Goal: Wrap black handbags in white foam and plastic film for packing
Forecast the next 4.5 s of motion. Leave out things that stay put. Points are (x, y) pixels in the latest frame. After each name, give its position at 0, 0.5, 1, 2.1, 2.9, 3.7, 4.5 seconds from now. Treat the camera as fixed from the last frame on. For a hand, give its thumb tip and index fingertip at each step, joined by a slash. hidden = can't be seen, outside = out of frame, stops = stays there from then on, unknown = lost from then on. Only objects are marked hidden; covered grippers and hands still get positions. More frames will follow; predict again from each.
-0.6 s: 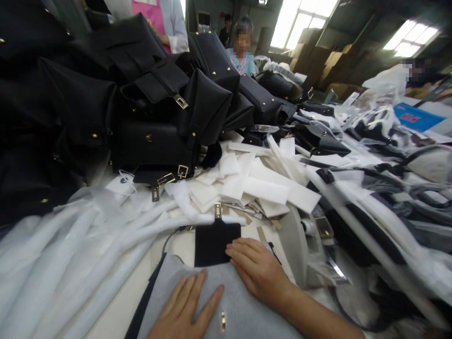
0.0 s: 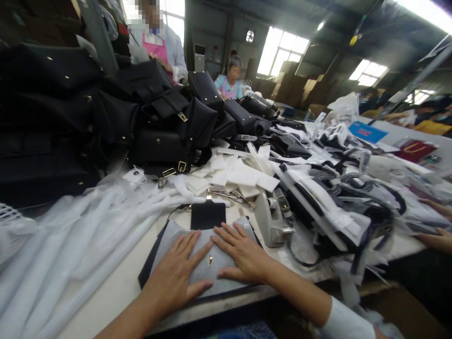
translucent wrapping sheet: (208, 261) (209, 265) (204, 272) (204, 272) (204, 272) (204, 272) (209, 269)
left hand: (208, 282)/(212, 243) (208, 283)/(214, 247) (208, 281)/(213, 246) (204, 285)/(206, 258) (205, 285)/(215, 272) (205, 287)/(217, 272) (177, 256)/(163, 232)
right hand: (220, 280)/(213, 239) (214, 213)/(211, 202) (206, 212)/(203, 208) (207, 275)/(206, 262) (211, 262)/(206, 267) (218, 256)/(213, 258) (247, 249)/(255, 227)

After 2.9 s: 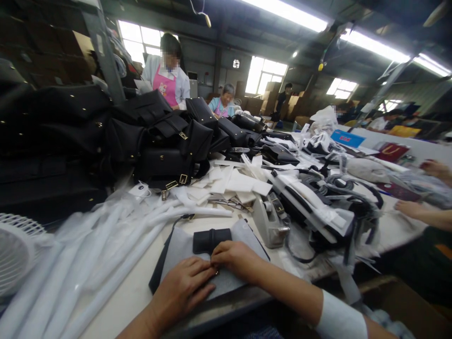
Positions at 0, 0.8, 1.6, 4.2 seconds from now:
translucent wrapping sheet: (210, 266) (210, 266) (216, 269) (218, 277)
left hand: (211, 284)/(220, 272) (211, 286)/(222, 271) (183, 260)/(171, 237) (212, 270)/(216, 258)
right hand: (216, 264)/(211, 269) (222, 258)/(217, 260) (248, 249)/(254, 230) (230, 180)/(216, 173)

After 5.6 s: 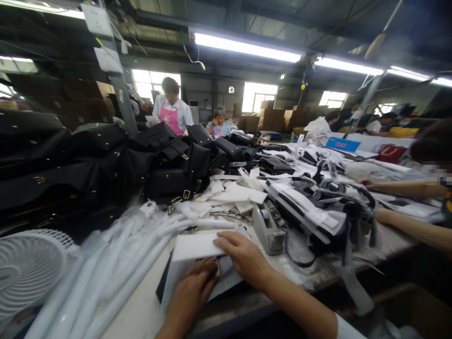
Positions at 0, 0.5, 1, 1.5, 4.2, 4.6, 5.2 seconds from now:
rectangular white foam pad: (203, 245) (211, 264) stops
thin white wrapping strip: hidden hidden hidden hidden (378, 314) (310, 318) (277, 290)
left hand: (215, 278)/(218, 263) (214, 281)/(211, 281) (205, 297)/(212, 290) (215, 280)/(223, 260) unknown
right hand: (232, 251)/(215, 242) (231, 270)/(214, 263) (230, 279)/(214, 269) (240, 281)/(219, 269) outside outside/(289, 335) (262, 301)/(260, 291)

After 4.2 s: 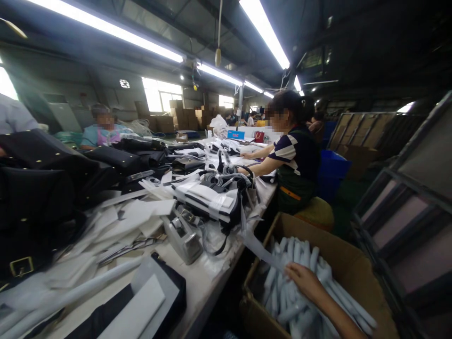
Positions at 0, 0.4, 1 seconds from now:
thin white wrapping strip: (265, 252) (224, 306) (185, 314)
right hand: (282, 269)/(286, 278) outside outside/(167, 335)

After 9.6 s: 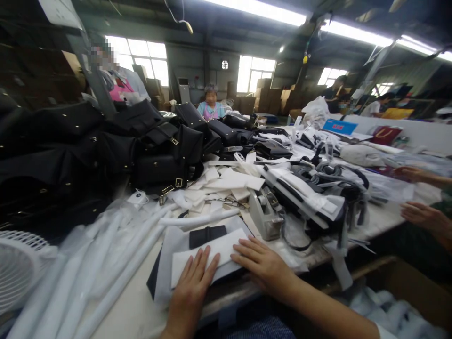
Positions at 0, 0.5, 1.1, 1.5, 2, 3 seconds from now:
white foam tube: (199, 219) (193, 220) (198, 215) (224, 194) (235, 323) hidden
left hand: (200, 275)/(217, 257) (200, 276)/(217, 259) (200, 276)/(217, 259) (198, 276)/(216, 256) (198, 288)/(215, 255) (202, 288)/(217, 254)
right hand: (243, 274)/(231, 259) (222, 222)/(215, 209) (219, 214)/(219, 207) (244, 199)/(242, 197) (288, 308)/(275, 290) (235, 278)/(230, 275)

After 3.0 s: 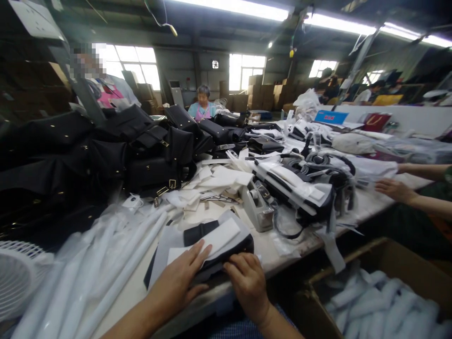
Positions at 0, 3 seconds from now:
left hand: (197, 281)/(210, 248) (208, 264)/(224, 254)
right hand: (227, 268)/(223, 266) (237, 237)/(226, 234)

